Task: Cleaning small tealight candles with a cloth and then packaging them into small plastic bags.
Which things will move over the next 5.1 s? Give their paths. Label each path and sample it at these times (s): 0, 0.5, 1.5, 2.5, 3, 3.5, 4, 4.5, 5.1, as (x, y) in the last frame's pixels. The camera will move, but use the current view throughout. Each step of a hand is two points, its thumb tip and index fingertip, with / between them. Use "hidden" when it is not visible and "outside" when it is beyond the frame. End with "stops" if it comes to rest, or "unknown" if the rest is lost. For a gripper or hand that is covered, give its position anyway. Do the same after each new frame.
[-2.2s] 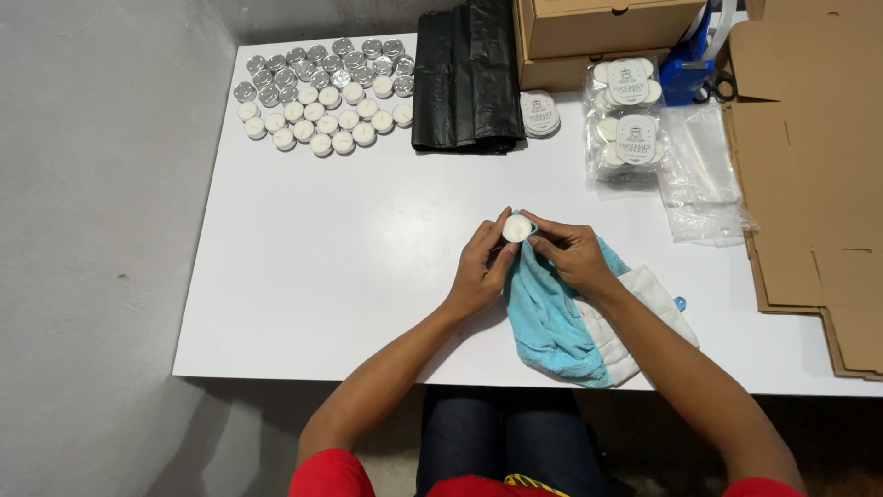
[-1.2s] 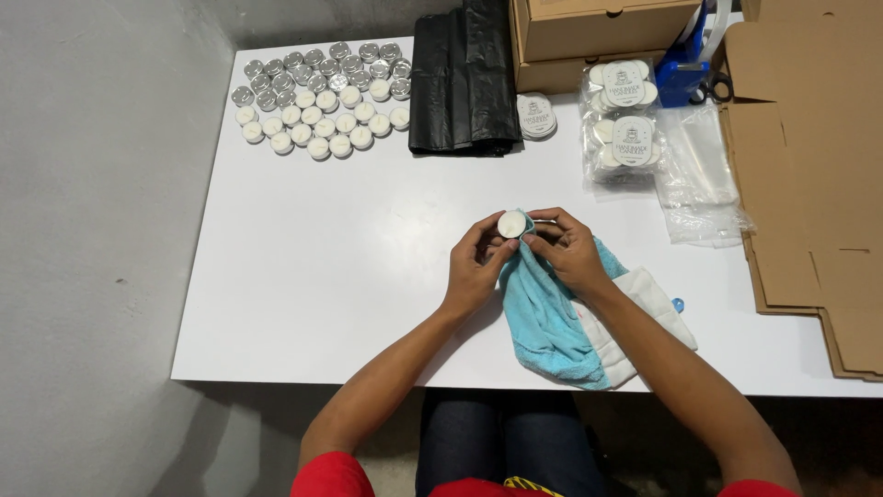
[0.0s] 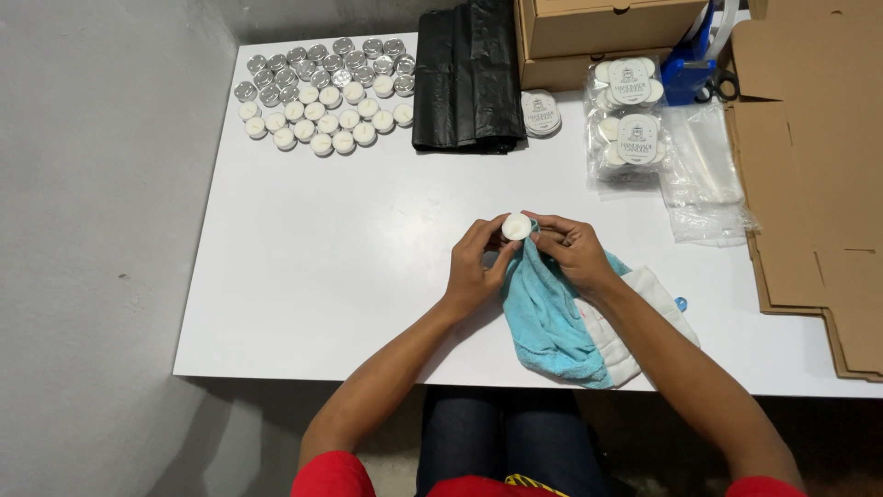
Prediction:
white tealight candle: (516, 226) (515, 226) (514, 227) (518, 232) (515, 228) (514, 230) (499, 210) (513, 173) (513, 174)
left hand: (517, 241)/(509, 212) (516, 242)/(508, 214) (515, 243)/(506, 213) (517, 247)/(513, 217) (516, 242)/(509, 213) (515, 243)/(508, 215) (505, 226)/(490, 202) (517, 187)/(498, 172) (371, 177)/(350, 168)
right hand: (535, 237)/(529, 219) (532, 238)/(527, 219) (523, 239)/(520, 214) (525, 243)/(520, 215) (522, 241)/(518, 209) (527, 240)/(524, 218) (547, 216)/(541, 195) (539, 222)/(532, 203) (533, 226)/(522, 206)

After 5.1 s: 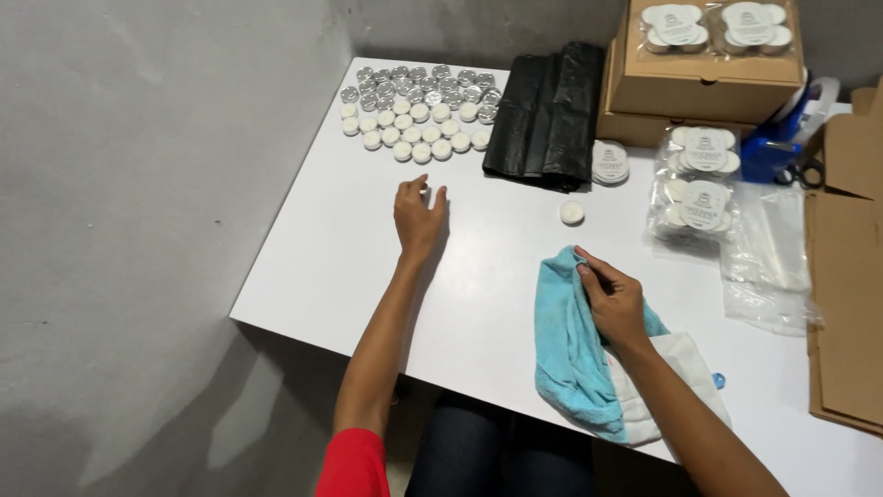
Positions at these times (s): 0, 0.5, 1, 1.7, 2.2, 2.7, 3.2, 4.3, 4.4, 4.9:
white tealight candle: (402, 150) (399, 152) (459, 178) (573, 260) stops
left hand: (441, 189)/(425, 178) (414, 165)/(395, 156) (461, 193)/(446, 169) (567, 277)/(566, 248) (563, 281)/(564, 250) (563, 281)/(563, 250) (561, 279)/(562, 248) (558, 281)/(566, 249) (558, 279)/(552, 237) (562, 280)/(553, 242)
right hand: (583, 267)/(576, 246) (578, 271)/(574, 249) (579, 260)/(571, 244) (583, 268)/(582, 252) (573, 284)/(577, 259) (567, 283)/(573, 253) (577, 276)/(580, 252) (570, 284)/(572, 254) (577, 277)/(579, 252) (580, 276)/(579, 250)

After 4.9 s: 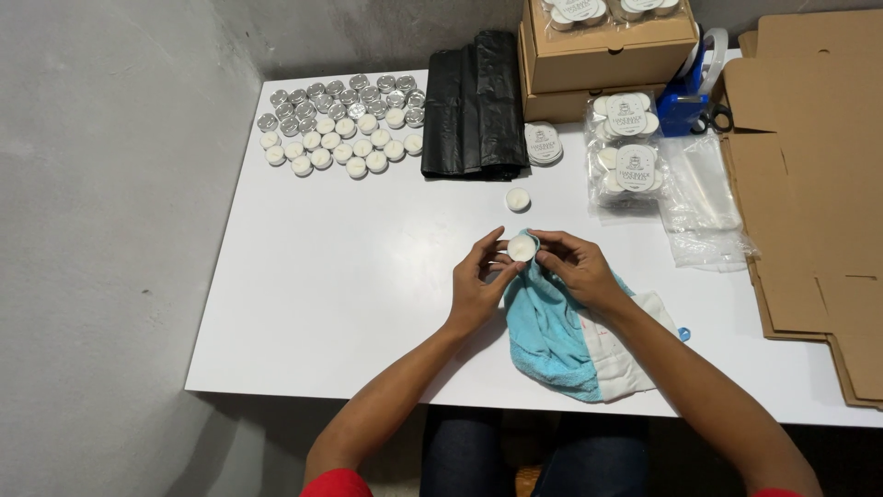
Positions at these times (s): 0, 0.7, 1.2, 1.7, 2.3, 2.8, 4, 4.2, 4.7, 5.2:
right hand: (536, 255)/(529, 230) (532, 261)/(526, 237) (527, 263)/(520, 237) (531, 263)/(527, 235) (537, 254)/(529, 239) (536, 254)/(530, 238) (537, 253)/(528, 233) (533, 262)/(536, 232) (536, 256)/(536, 247) (535, 258)/(532, 236)

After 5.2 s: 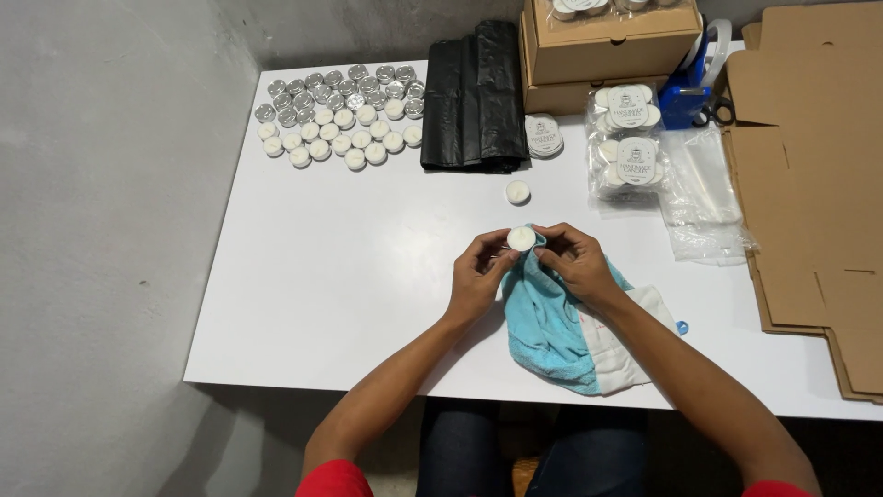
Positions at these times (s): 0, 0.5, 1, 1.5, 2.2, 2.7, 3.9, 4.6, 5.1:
turquoise and white cloth: (564, 326) (564, 327) (564, 327) (564, 328) (563, 326) (562, 327) (562, 321) (550, 312) (553, 316)
white tealight candle: (520, 239) (522, 245) (521, 247) (521, 247) (518, 242) (519, 243) (489, 189) stops
left hand: (515, 254)/(507, 228) (523, 261)/(517, 227) (517, 260)/(516, 227) (514, 261)/(513, 225) (517, 256)/(510, 229) (518, 256)/(511, 227) (498, 201)/(473, 182) (299, 181)/(278, 171) (302, 163)/(289, 163)

